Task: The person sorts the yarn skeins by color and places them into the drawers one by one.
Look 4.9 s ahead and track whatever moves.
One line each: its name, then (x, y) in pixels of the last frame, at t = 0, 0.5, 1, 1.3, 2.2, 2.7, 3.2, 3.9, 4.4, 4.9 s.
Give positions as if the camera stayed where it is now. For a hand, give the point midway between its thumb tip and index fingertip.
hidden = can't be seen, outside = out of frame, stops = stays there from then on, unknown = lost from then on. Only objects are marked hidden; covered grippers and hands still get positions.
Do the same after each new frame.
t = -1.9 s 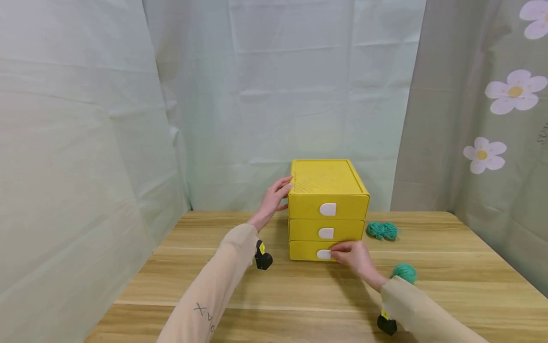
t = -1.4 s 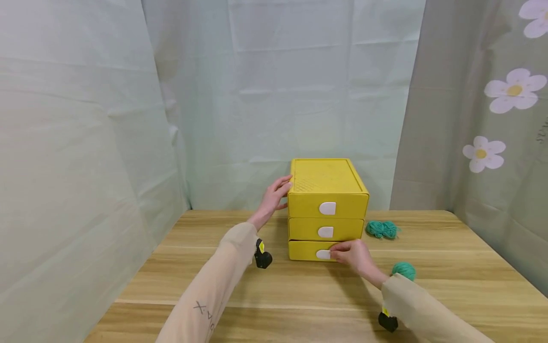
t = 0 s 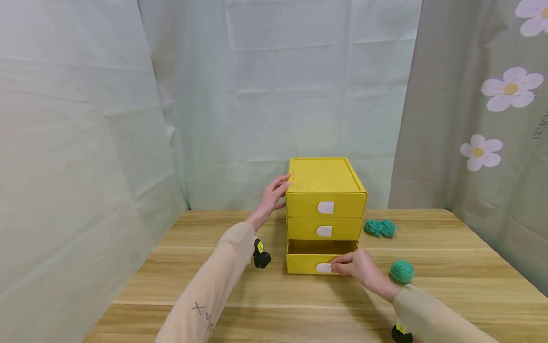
right hand: (322, 268) (323, 273) (323, 276) (323, 277) (324, 280) (326, 280) (343, 280) (376, 256) (386, 258) (390, 264)

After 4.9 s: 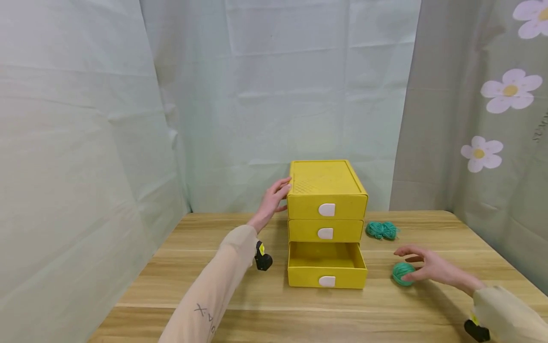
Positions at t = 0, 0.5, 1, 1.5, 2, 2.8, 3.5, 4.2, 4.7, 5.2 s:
round teal yarn ball: (403, 274) (403, 274) (401, 271) (394, 262) (384, 254) (363, 246) (338, 243) (324, 245) (314, 246) (304, 255)
right hand: (392, 266) (392, 270) (391, 269) (385, 261) (375, 252) (353, 244) (328, 243) (312, 243) (303, 245) (301, 243)

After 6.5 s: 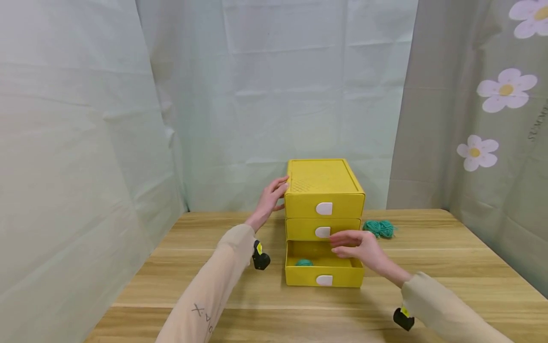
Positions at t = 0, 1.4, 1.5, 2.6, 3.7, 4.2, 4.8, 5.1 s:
right hand: (324, 245) (364, 227) (364, 226) (378, 224) (375, 230) (377, 234) stops

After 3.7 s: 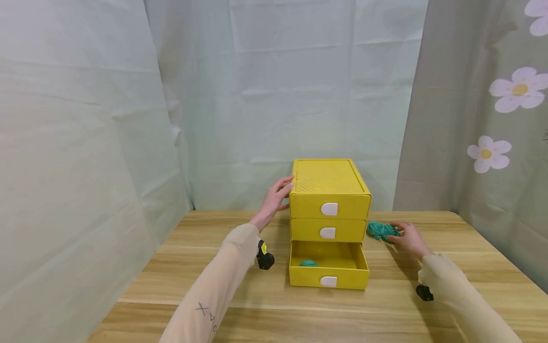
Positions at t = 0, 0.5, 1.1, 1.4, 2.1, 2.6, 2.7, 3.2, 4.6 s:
oblong teal yarn skein: (384, 232) (382, 234) (383, 235) (383, 237) (386, 243) (383, 245) (380, 247) (367, 249) (341, 259)
right hand: (381, 231) (383, 235) (385, 235) (387, 236) (390, 240) (388, 242) (385, 242) (372, 244) (343, 246)

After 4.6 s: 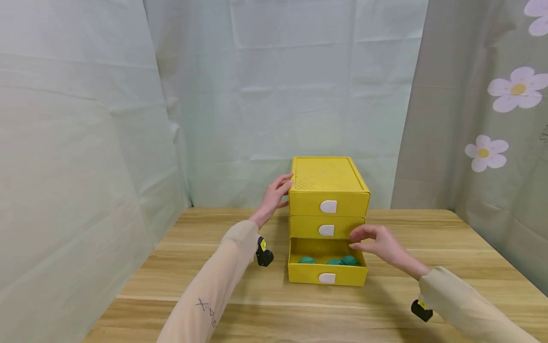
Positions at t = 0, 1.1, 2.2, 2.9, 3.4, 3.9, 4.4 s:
yellow drawer with white handle: (327, 271) (327, 271) (327, 271) (327, 267) (325, 259) (324, 255) (324, 252)
right hand: (342, 243) (332, 260) (326, 279) (324, 274) (322, 264) (321, 260) (320, 256)

